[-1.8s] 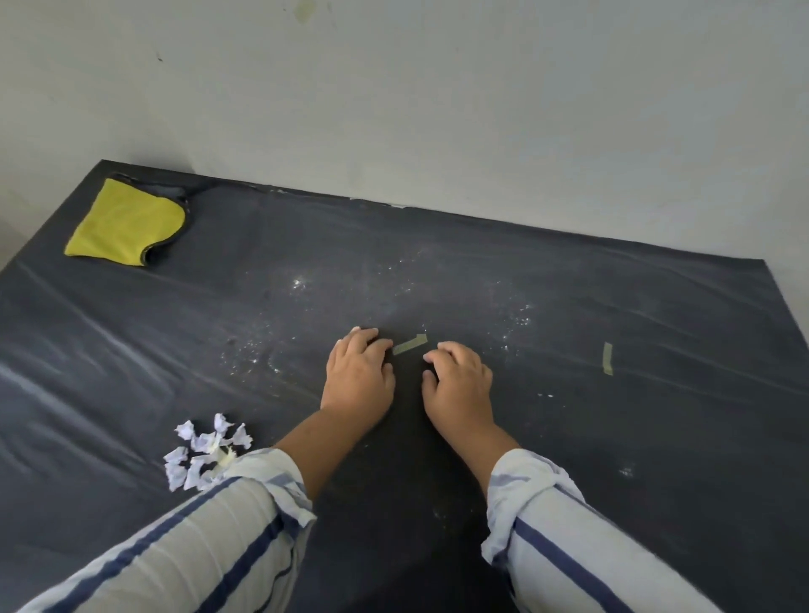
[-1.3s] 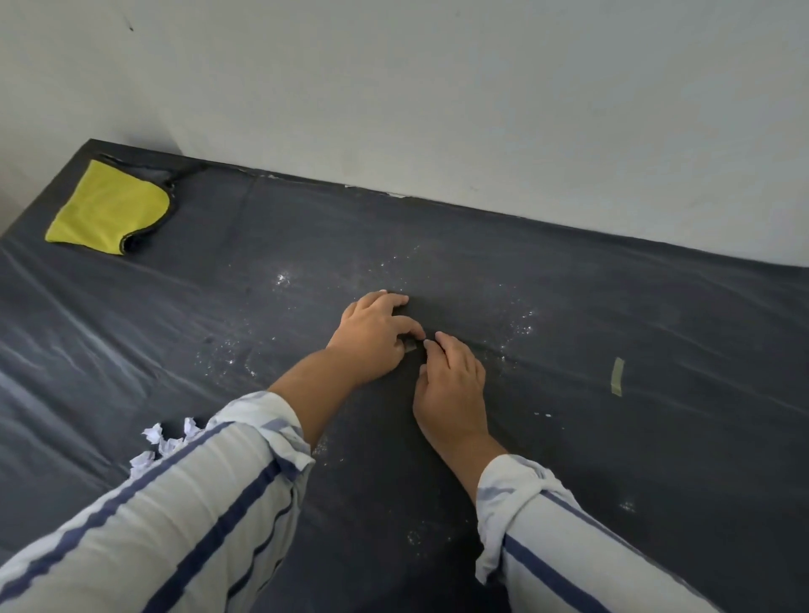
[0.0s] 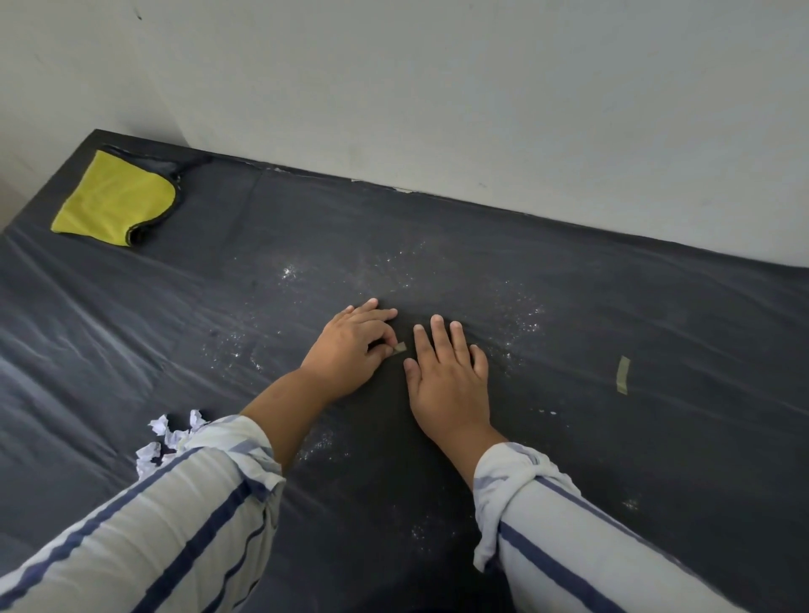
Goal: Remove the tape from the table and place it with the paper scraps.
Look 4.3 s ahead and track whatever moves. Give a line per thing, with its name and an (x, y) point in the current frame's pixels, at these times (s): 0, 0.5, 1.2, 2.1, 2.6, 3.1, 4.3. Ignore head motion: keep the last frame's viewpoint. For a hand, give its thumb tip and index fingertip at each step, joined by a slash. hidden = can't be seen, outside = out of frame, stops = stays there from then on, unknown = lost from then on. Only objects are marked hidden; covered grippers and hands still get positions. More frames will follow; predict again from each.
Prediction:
strip of beige tape: (398, 348) (387, 353) (271, 408) (166, 449) (190, 458) stops
left hand: (389, 343)/(396, 343) (372, 354)/(379, 355) (247, 395)/(253, 396) (144, 441)/(157, 447) (171, 444)/(181, 445) (161, 452)/(169, 433) (496, 470)/(496, 415)
right hand: (412, 358)/(421, 323) (412, 357)/(421, 324) (278, 413)/(273, 374) (178, 444)/(183, 468) (209, 444)/(220, 457) (227, 443)/(224, 452) (511, 477)/(522, 451)

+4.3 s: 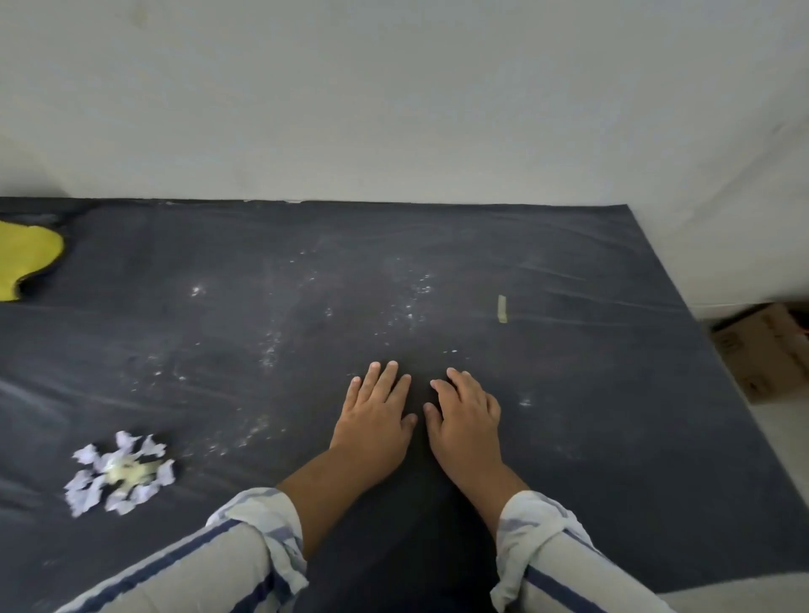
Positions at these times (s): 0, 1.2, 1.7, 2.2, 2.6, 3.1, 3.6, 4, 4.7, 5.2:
strip of beige tape: (502, 308) (502, 308) (502, 308) (502, 308) (502, 308) (501, 309) (500, 314) (503, 318) (487, 333) (265, 375)
left hand: (413, 404)/(406, 362) (498, 326)/(484, 290) (500, 325)/(485, 289) (500, 326)/(485, 288) (503, 325)/(487, 283) (508, 321)/(487, 278) (509, 322)/(487, 278) (509, 323)/(486, 279) (481, 342)/(487, 320) (263, 375)/(261, 397)
right hand: (430, 410)/(435, 387) (506, 313)/(507, 298) (510, 307)/(500, 297) (508, 303)/(504, 291) (507, 302)/(504, 300) (509, 303)/(504, 294) (509, 304)/(504, 306) (519, 312)/(511, 313) (500, 324)/(490, 326) (277, 363)/(272, 370)

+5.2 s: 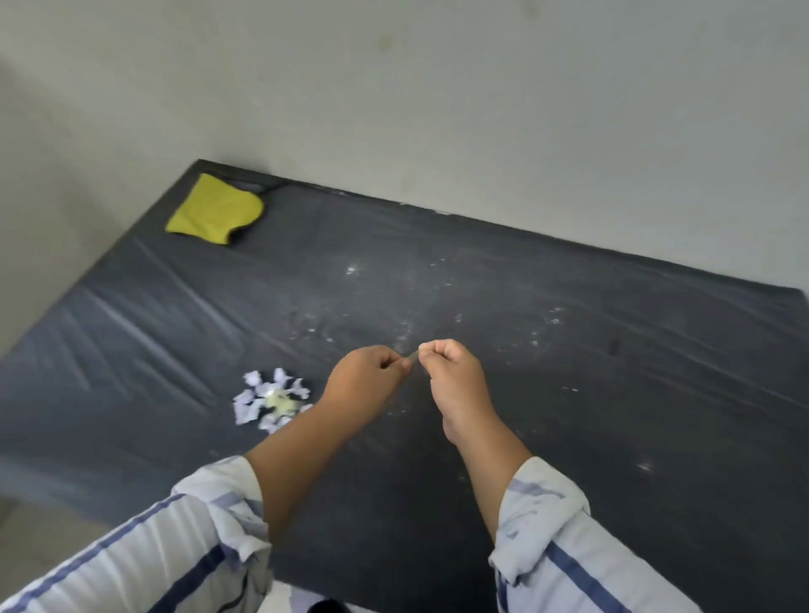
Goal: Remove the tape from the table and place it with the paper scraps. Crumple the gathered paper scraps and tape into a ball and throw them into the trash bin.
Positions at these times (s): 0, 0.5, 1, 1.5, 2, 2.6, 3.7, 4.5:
strip of beige tape: (412, 356) (272, 396) (279, 402) (283, 404) (280, 404) hidden hidden hidden
left hand: (410, 356)/(405, 375) (262, 394)/(252, 417) (275, 393)/(263, 404) (269, 398)/(261, 399) (230, 400)/(247, 375) (251, 421)/(261, 372) (252, 418)/(269, 396) (259, 401)/(264, 407)
right hand: (424, 350)/(420, 354) (295, 390)/(282, 393) (294, 401)/(293, 403) (303, 394)/(303, 384) (278, 425)/(295, 379) (260, 428)/(273, 364) (254, 431)/(266, 369) (265, 413)/(267, 377)

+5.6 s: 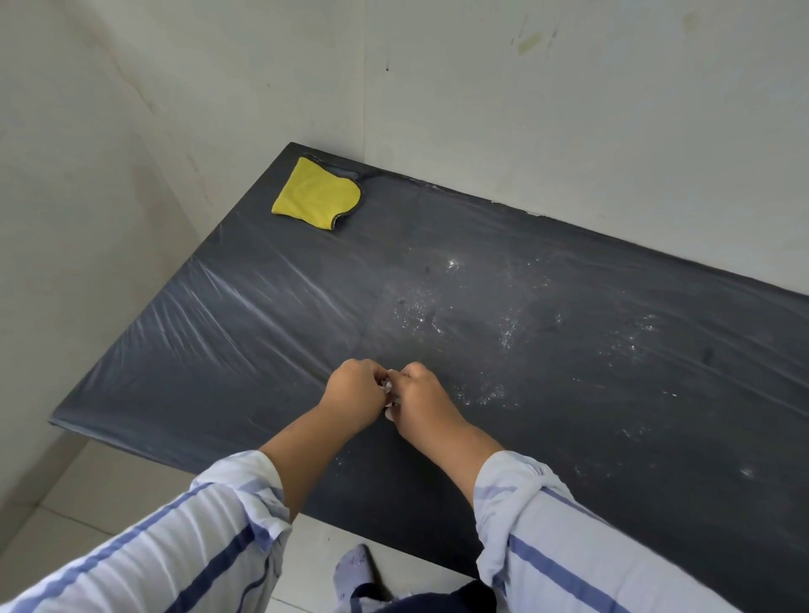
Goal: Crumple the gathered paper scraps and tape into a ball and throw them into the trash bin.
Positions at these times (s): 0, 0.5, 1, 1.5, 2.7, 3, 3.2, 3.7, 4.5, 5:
white paper scraps: (388, 392) (393, 393) (412, 373) (431, 331) outside outside outside outside outside outside
left hand: (384, 385)/(389, 384) (388, 378)/(394, 383) (409, 368)/(422, 368) (428, 328)/(441, 328) outside outside outside outside outside outside
right hand: (391, 404)/(388, 390) (396, 397)/(390, 373) (408, 364)/(404, 367) (430, 335)/(428, 340) outside outside outside outside outside outside

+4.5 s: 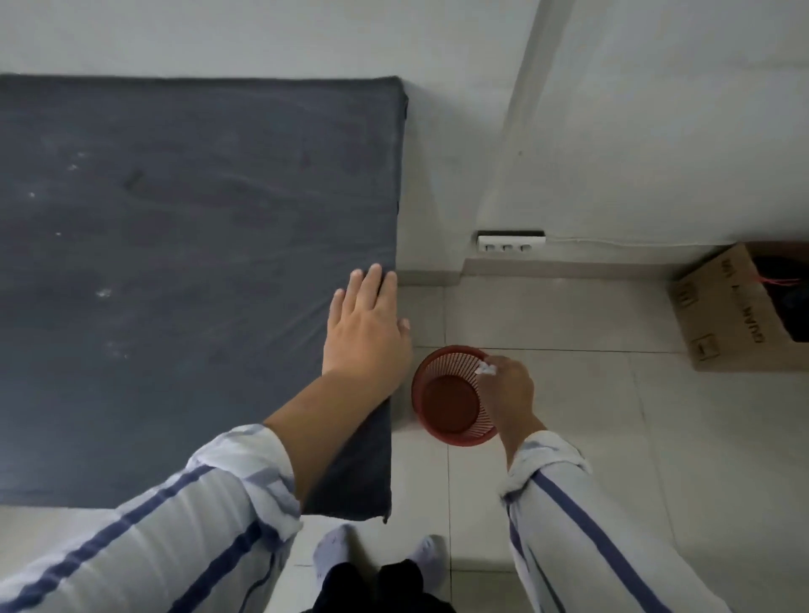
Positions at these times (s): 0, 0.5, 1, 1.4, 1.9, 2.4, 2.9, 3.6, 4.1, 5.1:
white paper scraps: (487, 370) (446, 399) (449, 399) (447, 407) stops
right hand: (486, 367)/(480, 375) (476, 390)/(477, 373) (483, 387)/(481, 385) (485, 389)/(482, 377) (486, 383)/(478, 373) (477, 372)/(471, 370) (477, 375)/(467, 374) (470, 378)/(465, 369) (471, 380)/(469, 375) (476, 368)/(473, 370)

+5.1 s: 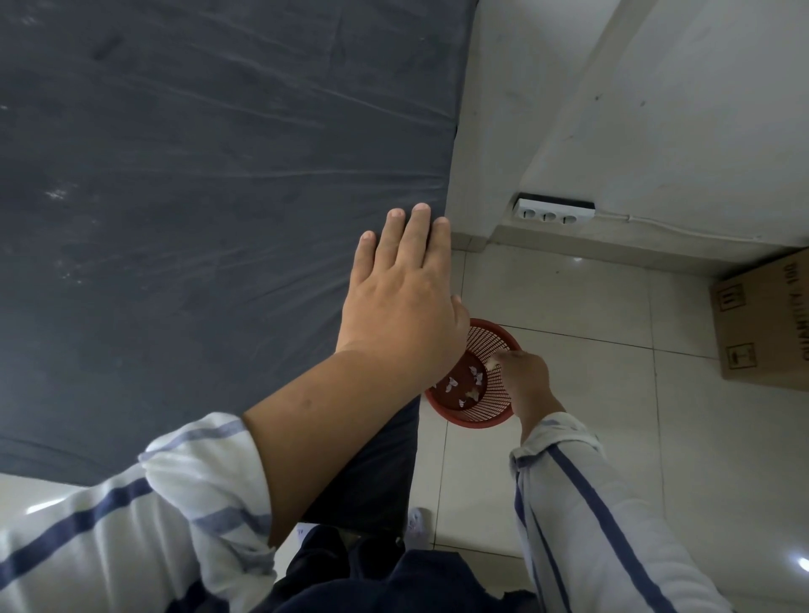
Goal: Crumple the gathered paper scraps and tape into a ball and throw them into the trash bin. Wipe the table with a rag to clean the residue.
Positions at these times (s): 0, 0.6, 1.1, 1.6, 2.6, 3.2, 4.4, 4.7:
left hand: (457, 277)/(439, 194) (457, 277)/(442, 195) (454, 280)/(440, 200) (428, 282)/(412, 218) outside outside outside outside
right hand: (506, 349)/(501, 351) (501, 365)/(510, 364) (508, 359)/(502, 360) (480, 288)/(473, 279) outside outside outside outside

